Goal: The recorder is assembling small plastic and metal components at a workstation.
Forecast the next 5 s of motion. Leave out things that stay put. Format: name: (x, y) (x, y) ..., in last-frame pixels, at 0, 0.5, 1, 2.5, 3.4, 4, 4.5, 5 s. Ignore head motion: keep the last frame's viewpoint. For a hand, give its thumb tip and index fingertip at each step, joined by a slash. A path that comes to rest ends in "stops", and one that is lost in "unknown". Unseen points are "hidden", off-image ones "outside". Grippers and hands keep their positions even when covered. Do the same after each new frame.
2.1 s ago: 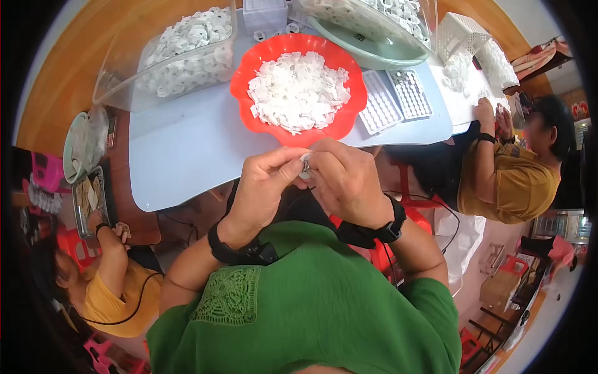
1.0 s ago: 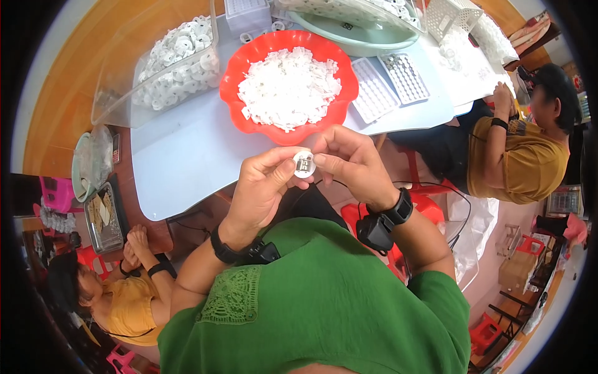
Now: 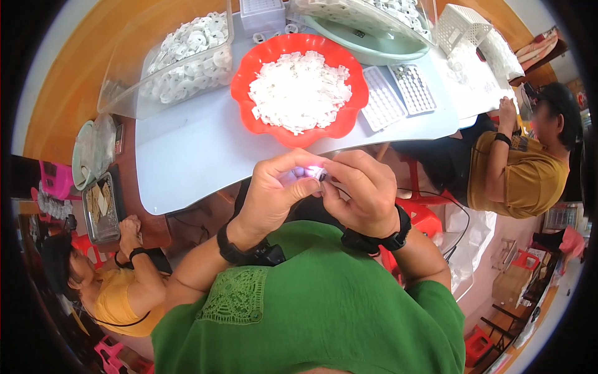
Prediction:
round white plastic housing with metal contacts: (316, 176) (321, 177) (320, 178) (313, 179) (254, 154) (281, 167) (291, 171) (297, 171)
small flat white plastic cover: hidden hidden hidden hidden (307, 107) (292, 168) (294, 174) (299, 175)
left hand: (317, 182)/(325, 162) (319, 192)/(324, 155) (315, 184)/(321, 169) (316, 188)/(320, 173) (235, 150)/(257, 140) (260, 164)/(282, 153) (279, 168)/(296, 157) (282, 170)/(301, 160)
right hand: (330, 182)/(330, 164) (331, 185)/(339, 172) (329, 187)/(330, 185) (331, 187)/(329, 182) (312, 110)/(321, 112) (302, 170)/(294, 157) (305, 175)/(297, 169) (303, 171)/(309, 158)

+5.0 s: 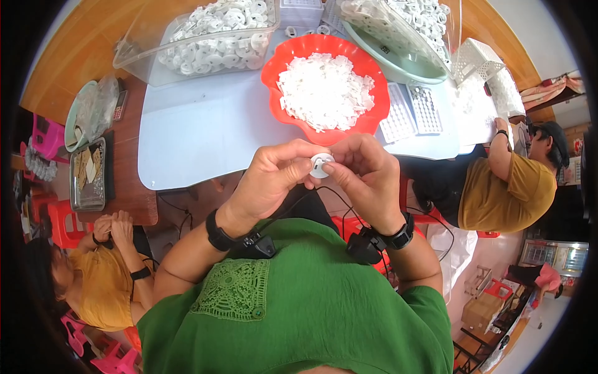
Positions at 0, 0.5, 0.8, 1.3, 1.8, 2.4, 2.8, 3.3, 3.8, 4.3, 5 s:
round white plastic housing with metal contacts: (321, 165) (319, 165) (317, 165) (322, 163) (331, 167) (321, 161) (317, 151) (230, 37) hidden hidden hidden
small flat white plastic cover: (322, 169) (318, 167) (317, 167) (323, 162) (332, 166) (322, 163) (319, 154) (231, 38) hidden hidden hidden
left hand: (309, 162)/(326, 155) (310, 163)/(327, 149) (309, 163)/(325, 148) (315, 164)/(328, 148) (324, 169)/(336, 150) (313, 156)/(325, 145) (301, 140)/(322, 135) (227, 37)/(237, 29) (245, 48)/(273, 18) (454, 341)/(479, 313) (282, 143)/(295, 137)
right hand: (326, 167)/(335, 154) (327, 164)/(334, 153) (325, 164)/(333, 158) (326, 169)/(335, 162) (338, 175)/(345, 173) (332, 164)/(340, 161) (328, 157)/(330, 145) (361, 144)/(363, 134) (403, 118)/(405, 115) (409, 115)/(415, 109) (419, 27)/(421, 25)

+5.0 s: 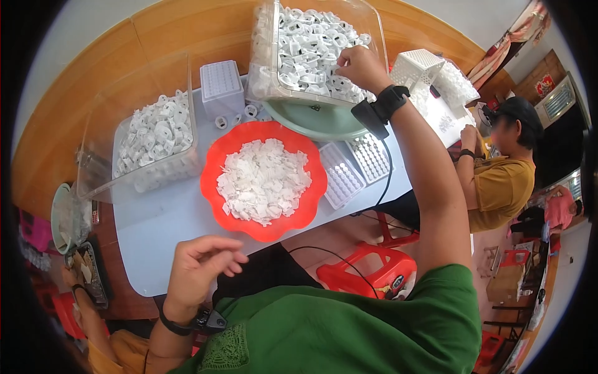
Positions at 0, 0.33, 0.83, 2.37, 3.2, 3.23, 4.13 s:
round white plastic housing with metal contacts: hidden (348, 71) (300, 208) (268, 242) (277, 264) (280, 263) (268, 247)
left hand: (231, 256)/(240, 246) (235, 241)/(245, 234) (253, 229)/(270, 220) (254, 242)/(270, 228) (266, 258)/(280, 252) (269, 259)/(283, 253) (256, 242)/(270, 237)
right hand: (340, 72)/(342, 68) (349, 65)/(353, 65) (317, 209)/(319, 207) (337, 207)/(336, 201) (286, 262)/(289, 254) (287, 262)/(290, 253) (369, 145)/(369, 145)

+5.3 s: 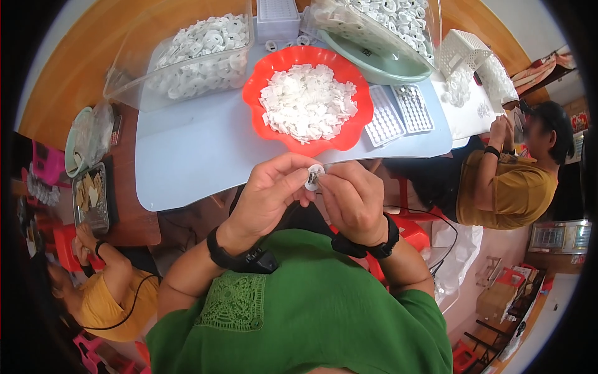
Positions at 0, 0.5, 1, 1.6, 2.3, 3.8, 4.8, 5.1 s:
left hand: (303, 170)/(318, 167) (307, 180)/(319, 172) (309, 173)/(321, 169) (303, 170)/(316, 165) (308, 178)/(318, 172) (307, 174)/(322, 169) (316, 169)/(327, 167) (320, 170)/(327, 167)
right hand: (325, 184)/(326, 176) (324, 183)/(329, 180) (325, 180)/(331, 178) (323, 179)/(327, 177) (316, 181)/(322, 181) (325, 181)/(333, 180) (329, 184)/(337, 183) (327, 187)/(335, 184)

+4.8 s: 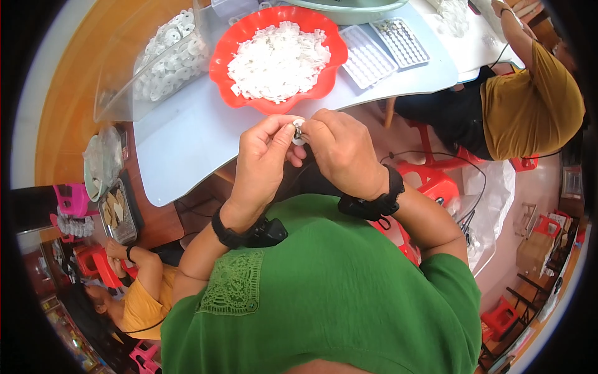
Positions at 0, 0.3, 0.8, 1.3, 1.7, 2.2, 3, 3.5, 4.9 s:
round white plastic housing with metal contacts: (299, 132) (303, 132) (302, 138) (295, 133) (295, 130) (282, 131) (249, 158) (236, 164) (248, 59)
left hand: (291, 125)/(305, 122) (298, 126)/(307, 122) (296, 130)/(302, 129) (288, 126)/(296, 124) (288, 124)/(295, 121) (266, 125)/(278, 116) (241, 149)/(254, 148) (237, 166)/(246, 147) (249, 62)/(264, 51)
right hand: (310, 139)/(317, 136) (312, 143)/(318, 138) (309, 148)/(315, 141) (308, 136)/(317, 134) (305, 140)/(314, 137) (334, 125)/(333, 123) (443, 167)/(441, 164) (425, 205)/(423, 204) (394, 220)/(393, 221)

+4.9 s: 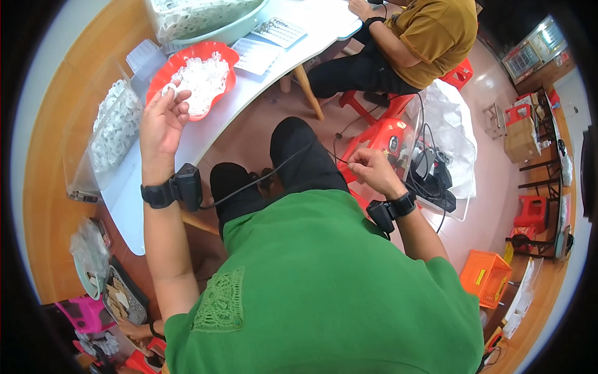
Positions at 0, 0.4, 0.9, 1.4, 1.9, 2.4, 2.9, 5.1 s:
round white plastic housing with metal contacts: (169, 91) (164, 103) (184, 91) (184, 95) (163, 60) (153, 116) (163, 166) (173, 173)
left hand: (170, 91)/(179, 82) (165, 103)/(174, 94) (184, 91)/(193, 79) (188, 94)/(193, 83) (164, 63)/(171, 52) (154, 116)/(159, 97) (164, 163)/(167, 148) (173, 172)/(177, 159)
right hand: (352, 166)/(352, 168) (353, 163)/(354, 165) (366, 152)/(366, 152) (371, 171)/(374, 172) (336, 123)/(337, 123) (327, 155)/(329, 152) (334, 167)/(336, 160) (347, 164)/(348, 160)

